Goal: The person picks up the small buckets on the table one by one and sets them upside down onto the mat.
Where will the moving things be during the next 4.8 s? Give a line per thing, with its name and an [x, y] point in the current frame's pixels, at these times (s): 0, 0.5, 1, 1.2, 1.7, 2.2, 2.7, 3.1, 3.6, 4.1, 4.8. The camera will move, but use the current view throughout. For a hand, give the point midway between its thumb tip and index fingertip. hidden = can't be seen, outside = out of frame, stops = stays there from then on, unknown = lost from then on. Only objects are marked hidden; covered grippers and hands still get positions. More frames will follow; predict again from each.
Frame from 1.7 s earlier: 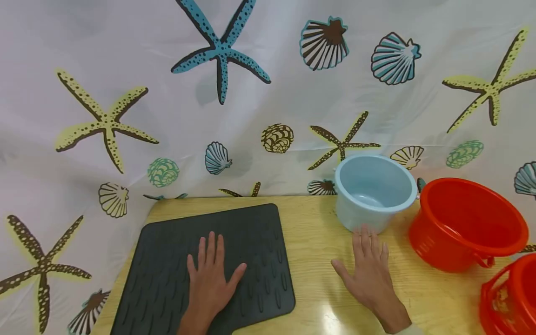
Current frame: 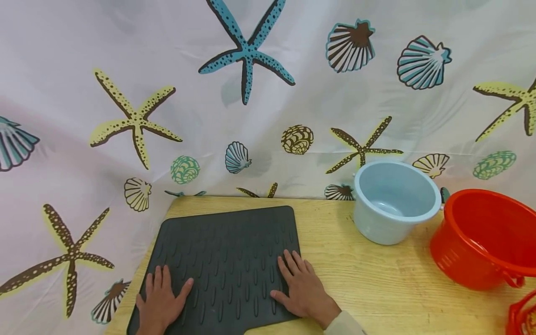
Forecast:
black rubber mat: [224, 271] [224, 271] [225, 270] [226, 270] [234, 274] [249, 277] [264, 282] [274, 286] [291, 290] [304, 293] [309, 293]
left hand: [175, 261] [177, 264] [178, 266] [177, 266] [184, 267] [196, 271] [208, 277] [215, 283] [229, 290] [239, 297] [243, 301]
right hand: [261, 263] [259, 268] [260, 269] [261, 270] [271, 276] [286, 286] [300, 295] [311, 304] [331, 317] [344, 321] [351, 321]

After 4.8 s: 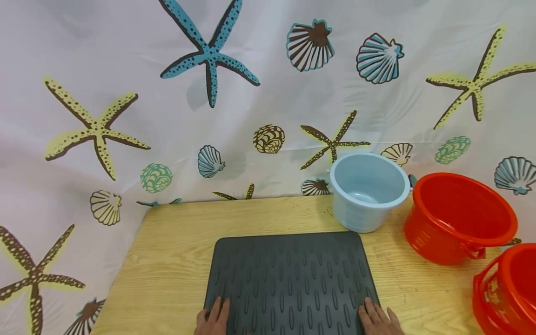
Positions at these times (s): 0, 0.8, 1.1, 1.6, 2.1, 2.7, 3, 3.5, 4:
left hand: [226, 303] [225, 296] [227, 285] [263, 245] [300, 208] [337, 199] [338, 202] [338, 200] [335, 197]
right hand: [332, 310] [333, 301] [334, 284] [335, 276] [334, 275] [340, 274] [343, 276] stops

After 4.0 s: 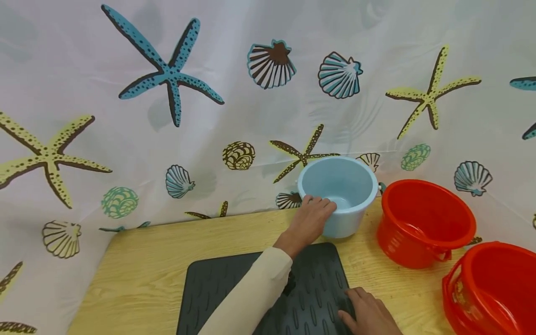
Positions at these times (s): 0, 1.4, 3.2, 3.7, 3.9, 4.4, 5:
light blue bucket: [338, 197] [304, 217] [298, 238] [291, 237] [286, 237] [252, 235] [225, 239]
left hand: [309, 208] [253, 223] [231, 235] [231, 234] [226, 232] [195, 232] [173, 244]
right hand: [321, 291] [318, 244] unknown

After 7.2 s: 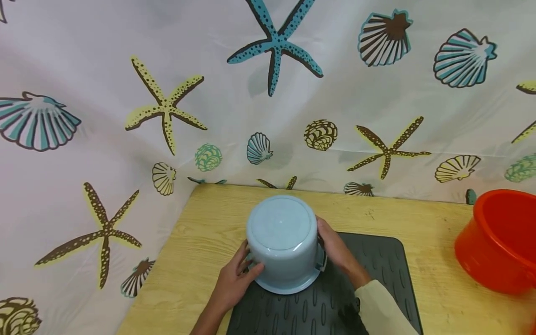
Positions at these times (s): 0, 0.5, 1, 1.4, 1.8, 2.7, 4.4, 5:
left hand: [242, 240] [244, 239] [243, 236] [245, 229] [251, 215] [318, 212] [342, 239] [341, 240]
right hand: [296, 211] [299, 215] [302, 218] [317, 220] [349, 228] [472, 252] unknown

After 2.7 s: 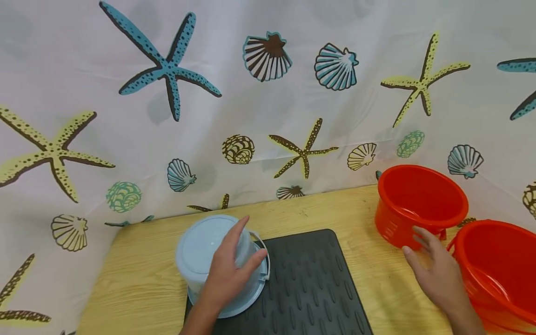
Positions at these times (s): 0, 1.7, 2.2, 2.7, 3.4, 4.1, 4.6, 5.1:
red bucket with label: [498, 276] hidden hidden [425, 284] [374, 258] [324, 254] [314, 255] [309, 251]
left hand: [243, 226] [275, 245] [274, 246] [275, 245] [272, 244] [257, 230] [253, 228] [250, 226]

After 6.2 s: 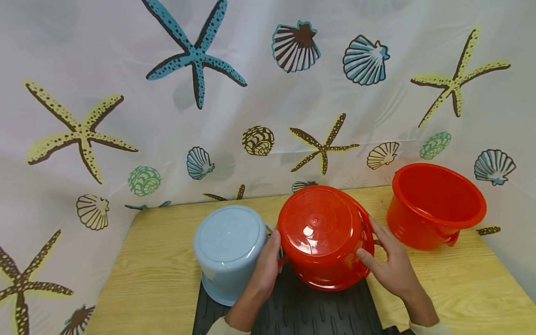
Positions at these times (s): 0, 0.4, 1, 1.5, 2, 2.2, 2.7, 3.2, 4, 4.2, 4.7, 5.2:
red bucket with label: [325, 237] [327, 240] [325, 243] [326, 246] stops
right hand: [339, 224] [340, 220] [337, 224] [338, 229] [340, 230] [340, 229] [340, 230] [348, 228] [388, 220] [406, 216] [413, 209] [387, 217]

